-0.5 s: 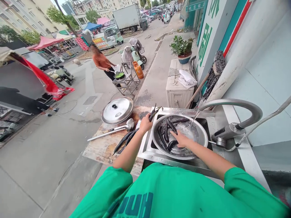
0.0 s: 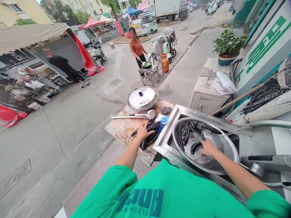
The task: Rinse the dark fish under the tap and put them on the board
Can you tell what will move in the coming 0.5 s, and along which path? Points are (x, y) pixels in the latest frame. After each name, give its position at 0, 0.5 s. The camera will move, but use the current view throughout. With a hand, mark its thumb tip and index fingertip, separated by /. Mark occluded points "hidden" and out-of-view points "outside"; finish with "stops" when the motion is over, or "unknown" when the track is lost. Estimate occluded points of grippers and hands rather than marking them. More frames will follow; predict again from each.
left hand: (153, 131)/(147, 121) (150, 136)/(146, 124)
right hand: (202, 149)/(202, 145) (206, 142)/(206, 139)

